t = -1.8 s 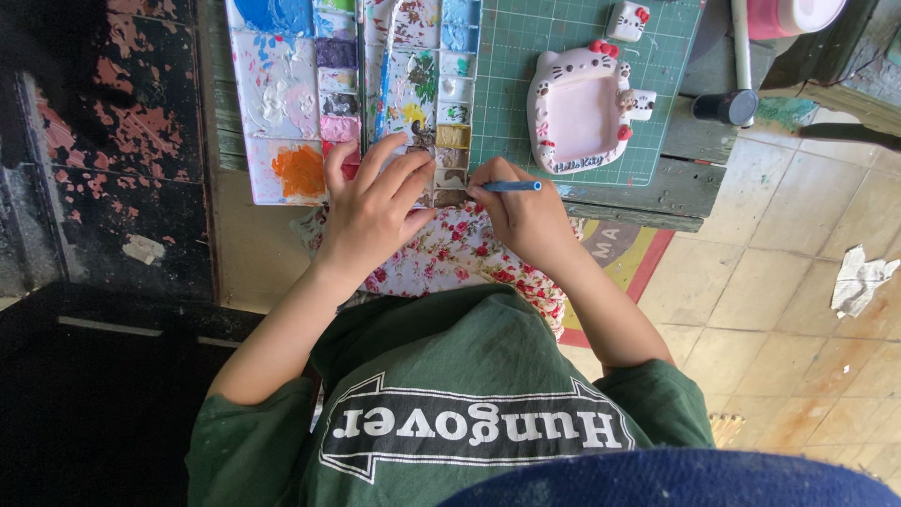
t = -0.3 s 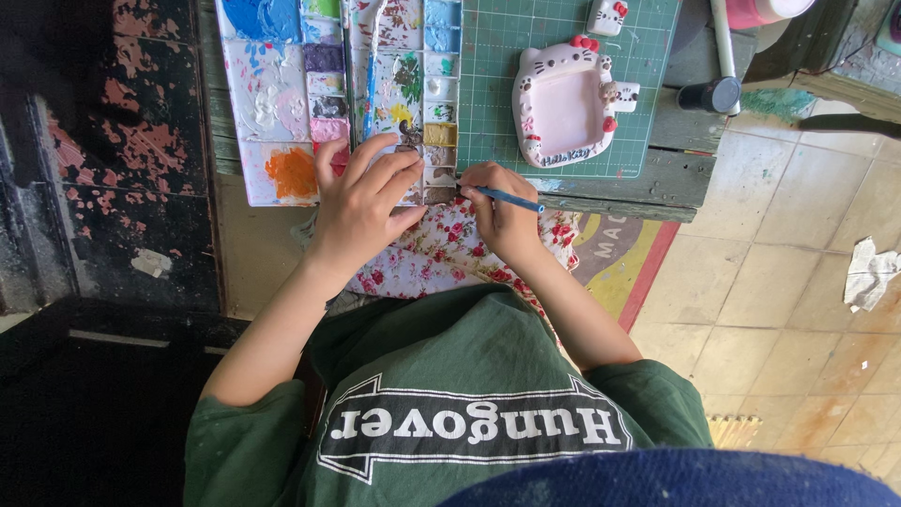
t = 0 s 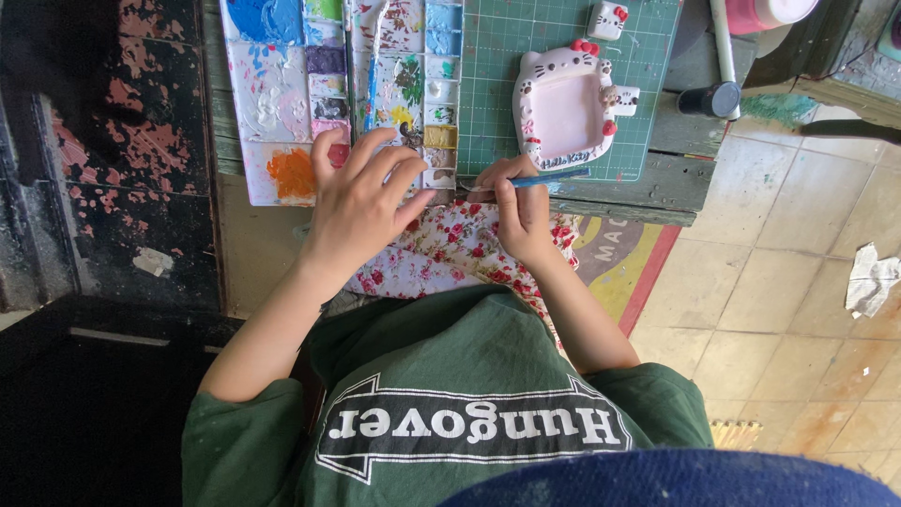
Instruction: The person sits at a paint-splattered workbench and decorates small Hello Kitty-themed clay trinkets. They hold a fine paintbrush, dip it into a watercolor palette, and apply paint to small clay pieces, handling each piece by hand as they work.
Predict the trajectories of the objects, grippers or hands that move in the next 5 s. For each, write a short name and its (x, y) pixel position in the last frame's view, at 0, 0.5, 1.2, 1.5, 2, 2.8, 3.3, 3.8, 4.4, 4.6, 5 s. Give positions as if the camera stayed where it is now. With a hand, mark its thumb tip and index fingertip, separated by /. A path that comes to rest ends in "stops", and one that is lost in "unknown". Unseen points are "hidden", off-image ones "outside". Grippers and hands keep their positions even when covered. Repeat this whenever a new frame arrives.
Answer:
blue tool with thin curved tip: (528, 180) (521, 185) (502, 181) (498, 184) (490, 205) (495, 208) (479, 224) (492, 217) (480, 230) stops
left hand: (435, 195)/(420, 168) (430, 177)/(433, 178) (430, 258)/(414, 247) (408, 214)/(409, 193) (417, 211)/(415, 193) (419, 210)/(417, 193) (416, 211)/(415, 195) stops
right hand: (497, 175)/(492, 179) (491, 175)/(486, 177) (467, 183)/(474, 181) (459, 186)/(469, 183) (453, 186)/(470, 190) (464, 183)/(475, 191) (444, 187)/(462, 197) (455, 183)/(471, 192) (445, 194)/(460, 199) stops

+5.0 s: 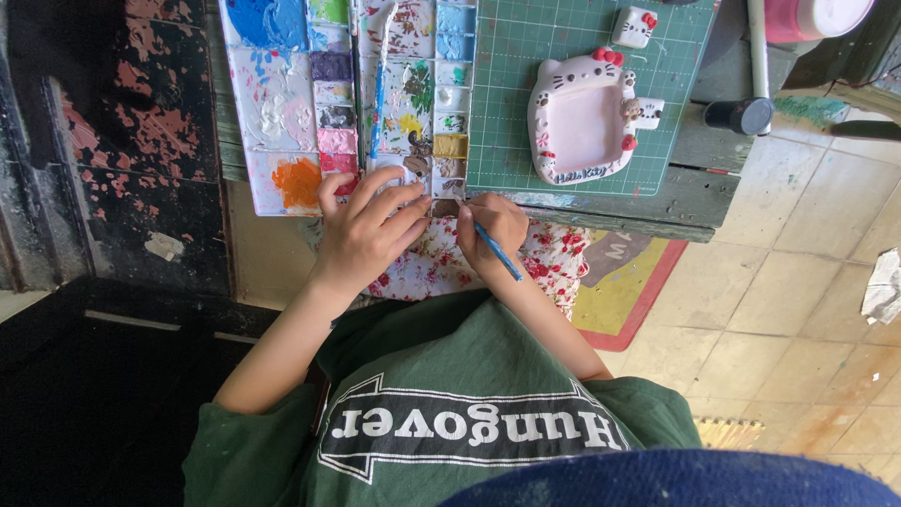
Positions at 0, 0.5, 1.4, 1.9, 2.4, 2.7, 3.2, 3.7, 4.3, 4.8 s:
blue tool with thin curved tip: (489, 242) (488, 241) (501, 245) (494, 245) (493, 244) (509, 249) (481, 217) (481, 219) (507, 224) (505, 224)
left hand: (423, 218)/(423, 204) (423, 218)/(422, 205) (430, 186)/(433, 181) (428, 186)/(440, 176) (418, 183)/(431, 170) (428, 235)/(411, 225) (411, 213)/(409, 194) (413, 214)/(412, 196) (411, 210)/(415, 203) (410, 207)/(419, 205)
right hand: (457, 195)/(471, 204) (454, 200)/(468, 207) (472, 211)/(486, 211) (464, 209)/(478, 214) (465, 211)/(477, 213) (477, 212)/(477, 207) (447, 204)/(475, 199) (446, 208)/(474, 204) (468, 213)/(500, 208) (464, 214)/(497, 209)

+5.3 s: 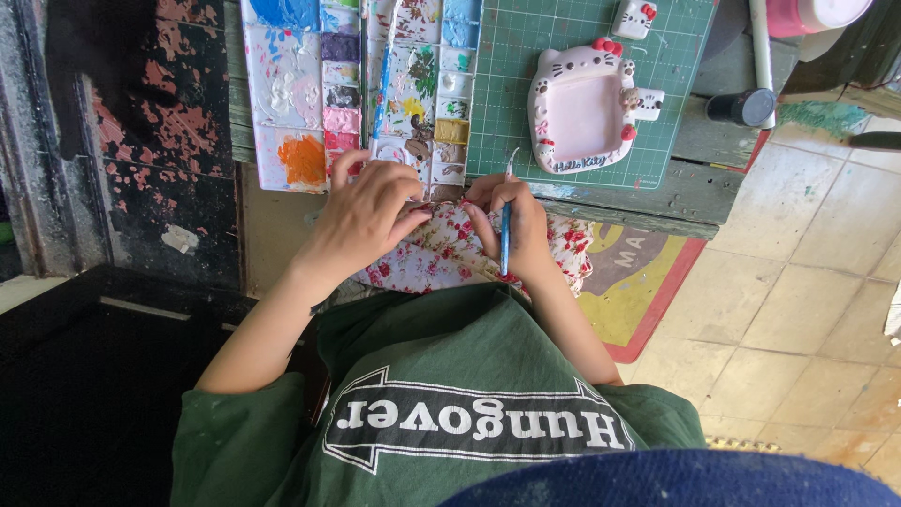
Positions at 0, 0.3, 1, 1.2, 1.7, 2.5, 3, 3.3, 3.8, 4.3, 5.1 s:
blue tool with thin curved tip: (507, 215) (506, 216) (494, 223) (471, 225) (465, 217) (515, 225) (507, 238) (498, 233) (501, 209) (515, 218) (512, 154)
left hand: (427, 211)/(413, 188) (406, 199)/(415, 189) (415, 236)/(404, 230) (419, 213)/(414, 202) (422, 205)/(425, 200) (440, 212)/(432, 199) (456, 207)/(450, 200) (457, 207)/(449, 201) (452, 192)/(432, 139) (440, 170)/(428, 135) (436, 184)/(426, 161)
right hand: (467, 204)/(498, 202) (468, 204)/(497, 201) (456, 211)/(475, 199) (447, 209)/(457, 202) (455, 194)/(455, 187) (475, 205)/(510, 207) (474, 210)/(504, 220) (465, 208)/(493, 215) (470, 187)/(493, 182) (494, 177)/(486, 152) (476, 148)/(482, 151)

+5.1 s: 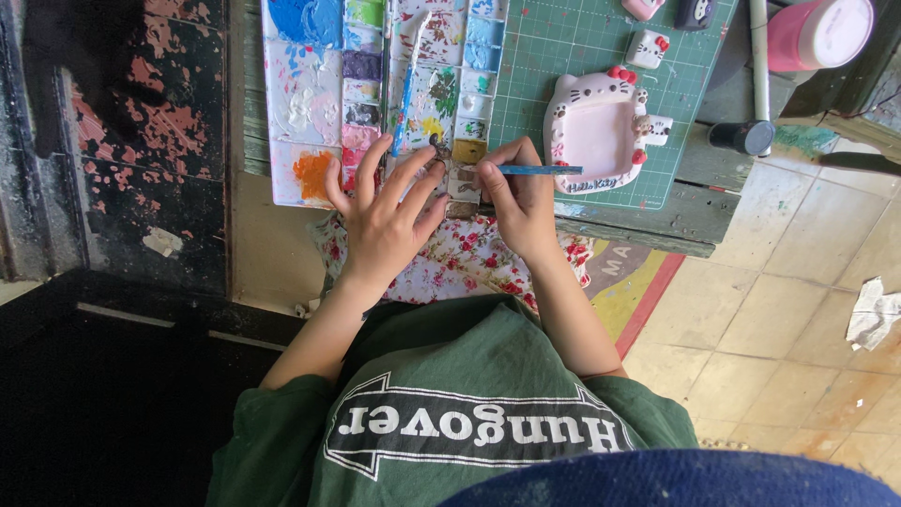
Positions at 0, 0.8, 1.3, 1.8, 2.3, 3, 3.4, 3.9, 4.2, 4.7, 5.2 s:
blue tool with thin curved tip: (521, 170) (497, 193) (487, 204) (493, 205) (501, 205) (500, 197) (490, 183) (486, 192) (491, 211) (472, 196) (472, 192)
left hand: (443, 197)/(435, 174) (445, 199)/(435, 178) (441, 191)/(434, 174) (448, 159)/(445, 134) (456, 153)/(455, 142) (453, 149)/(451, 142) (448, 154)/(447, 145) (440, 144)/(438, 138) (440, 141)/(437, 135) (438, 134)/(435, 126) (433, 129)/(430, 122)
right hand: (485, 164)/(491, 166) (463, 166)/(476, 171) (461, 168)/(476, 175) (464, 166)/(480, 174) (474, 166)/(487, 172) (482, 159)/(484, 147) (466, 146)/(468, 135) (481, 163)/(487, 150) (470, 171)/(487, 167) (462, 159)/(467, 151) (465, 163)/(468, 147)

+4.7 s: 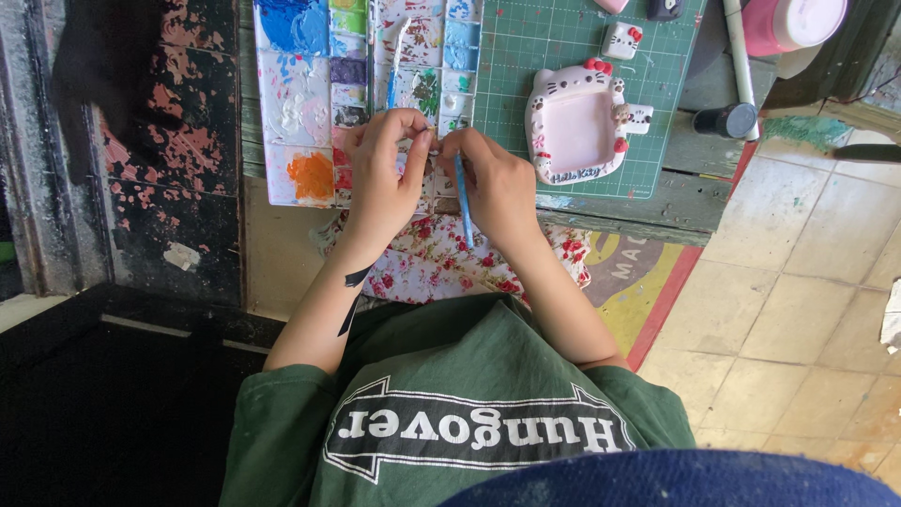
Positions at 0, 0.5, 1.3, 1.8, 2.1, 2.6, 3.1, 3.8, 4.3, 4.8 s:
blue tool with thin curved tip: (462, 193) (462, 190) (474, 193) (490, 186) (493, 186) (493, 187) (494, 186) (486, 192) (507, 193) (503, 195)
piece of dried ochre-yellow paint: hidden hidden hidden (451, 141) (456, 141) (459, 142) (468, 141) (464, 137) (479, 138) (482, 143)
left hand: (426, 134)/(423, 127) (422, 130)/(419, 123) (421, 129)/(420, 123) (444, 148)/(440, 134) (447, 154)/(453, 139) (448, 153)/(451, 143) (459, 149)/(453, 139) (450, 147)/(455, 128) (458, 152)/(463, 139) (455, 143)/(456, 130)
right hand: (452, 157)/(454, 149) (455, 162)/(456, 145) (459, 161)/(463, 154) (466, 145)/(486, 144) (469, 144)/(489, 144) (469, 146)/(489, 145) (481, 145)/(498, 145) (464, 147)/(488, 152) (474, 140)/(503, 151) (478, 148)/(502, 157)

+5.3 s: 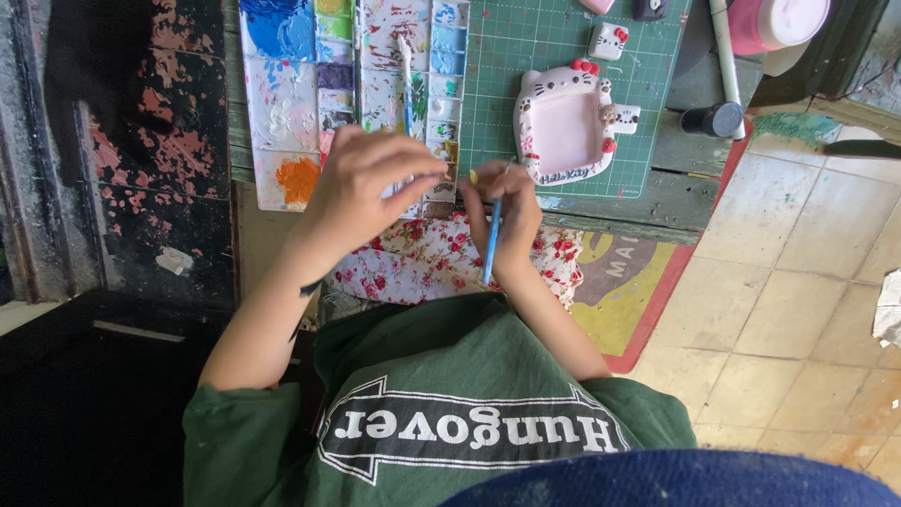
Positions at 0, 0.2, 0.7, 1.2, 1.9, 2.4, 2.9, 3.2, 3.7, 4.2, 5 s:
blue tool with thin curved tip: (494, 225) (494, 275) (503, 240) (491, 206) (507, 188) (494, 201) (485, 214) (490, 215) (489, 218) (486, 217) (480, 216)
left hand: (440, 189)/(440, 177) (440, 253)/(450, 236) (429, 274)/(438, 262) (434, 235)/(434, 208) (449, 213)/(430, 189) (454, 164)/(453, 153) (446, 150)/(441, 147) (445, 158)/(436, 153) (409, 168)/(410, 152) (419, 150)/(423, 118) (413, 149)/(396, 127)
right hand: (461, 187)/(491, 191) (453, 241)/(481, 238) (481, 208)/(488, 202) (463, 171)/(458, 168) (474, 159)/(488, 146) (468, 159)/(490, 161) (471, 173)/(492, 181) (474, 175)/(494, 181) (471, 179)/(492, 185) (468, 177)/(490, 184) (461, 182)/(479, 176)

